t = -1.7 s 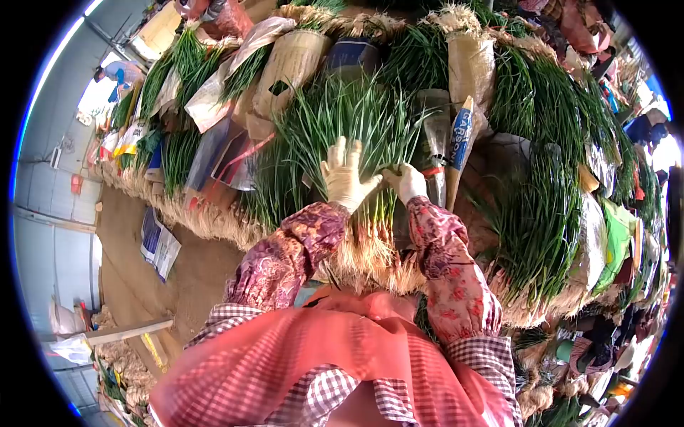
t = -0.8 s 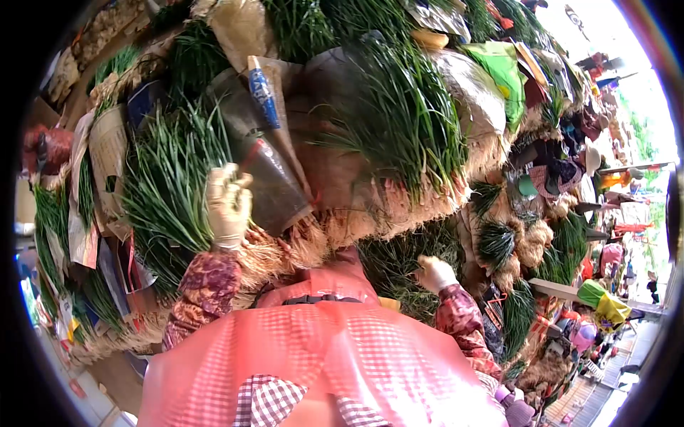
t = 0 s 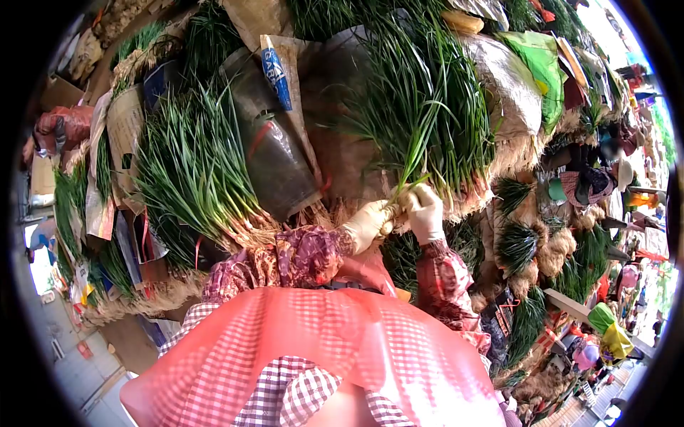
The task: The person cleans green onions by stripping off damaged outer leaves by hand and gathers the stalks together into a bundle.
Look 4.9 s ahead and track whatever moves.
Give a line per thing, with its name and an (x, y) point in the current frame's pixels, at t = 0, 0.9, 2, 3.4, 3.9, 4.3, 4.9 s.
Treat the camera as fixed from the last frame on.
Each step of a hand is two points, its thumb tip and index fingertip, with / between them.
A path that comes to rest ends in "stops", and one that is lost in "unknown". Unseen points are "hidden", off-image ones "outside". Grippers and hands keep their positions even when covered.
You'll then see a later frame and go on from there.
bunch of green onions: (411, 160) (384, 169) (395, 185) (319, 172) (344, 173) (343, 173) (311, 182)
left hand: (398, 206)/(403, 214) (353, 218)/(359, 206) (379, 230)/(383, 235) (350, 207)/(360, 208) (373, 202)/(383, 204) (352, 196)/(367, 205) (315, 214)/(328, 221)
right hand: (411, 190)/(406, 191) (374, 199)/(377, 204) (382, 213)/(382, 219) (431, 178)/(436, 181) (422, 184)/(426, 188) (371, 196)/(369, 193) (344, 194)/(343, 197)

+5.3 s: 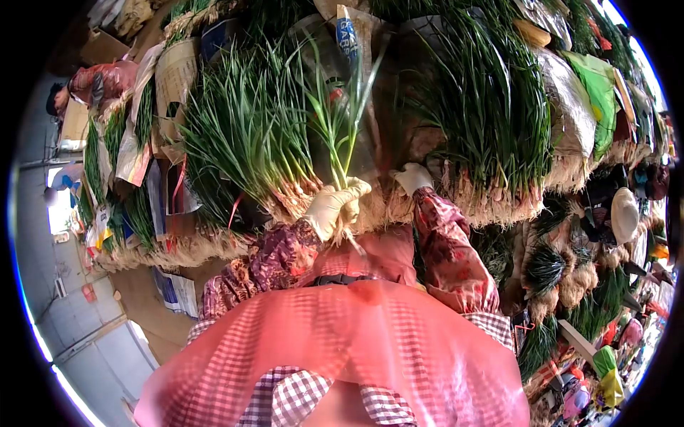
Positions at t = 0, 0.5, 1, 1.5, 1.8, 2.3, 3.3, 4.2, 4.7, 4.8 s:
bunch of green onions: (340, 155) (385, 166) (388, 155) (404, 156) (414, 165) (404, 163) (382, 166) (408, 162) (396, 165) (398, 166)
left hand: (360, 186)/(363, 188) (387, 199)/(394, 207) (400, 193)/(411, 193) (426, 189)/(434, 190) (423, 195)/(430, 201) (408, 196)/(419, 200) (383, 199)/(395, 196) (425, 204)/(430, 194) (407, 199)/(414, 196) (404, 200)/(411, 198)
right hand: (394, 170)/(404, 172) (421, 187)/(427, 189) (504, 168)/(507, 166) (466, 161)/(466, 163) (460, 166)/(448, 170) (453, 167)/(445, 166) (473, 265)/(482, 264) (431, 191)/(430, 190) (479, 177)/(473, 175) (461, 180)/(456, 178)

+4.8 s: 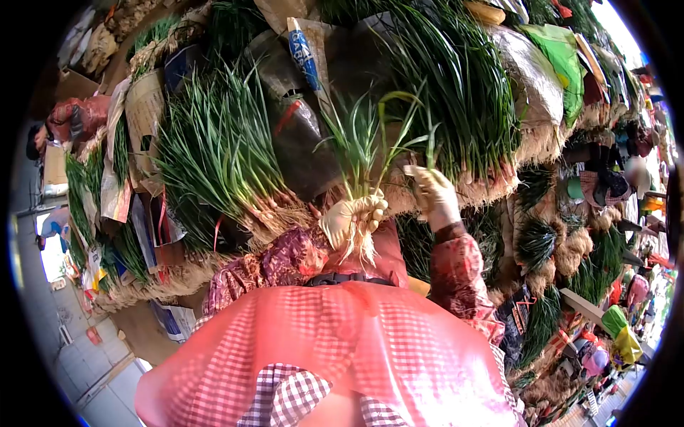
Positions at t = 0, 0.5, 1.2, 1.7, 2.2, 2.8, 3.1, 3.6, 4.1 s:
bunch of green onions: (360, 165) (356, 163) (343, 165) (353, 170) (356, 178) (362, 179) (364, 174) (361, 174) (350, 168)
left hand: (370, 197)/(378, 195) (375, 202)/(379, 198) (363, 200)/(373, 194) (358, 212)/(370, 211) (365, 220)/(376, 219) (372, 225)/(381, 226) (371, 224)/(375, 228) (369, 222)/(378, 224) (365, 208)/(377, 204)
right hand: (424, 169)/(420, 167) (387, 172)/(392, 172) (454, 216)/(459, 210) (375, 174)/(372, 169) (387, 181)/(389, 168) (401, 192)/(398, 184) (384, 185)/(383, 186) (416, 195)/(421, 198) (468, 177)/(475, 170)

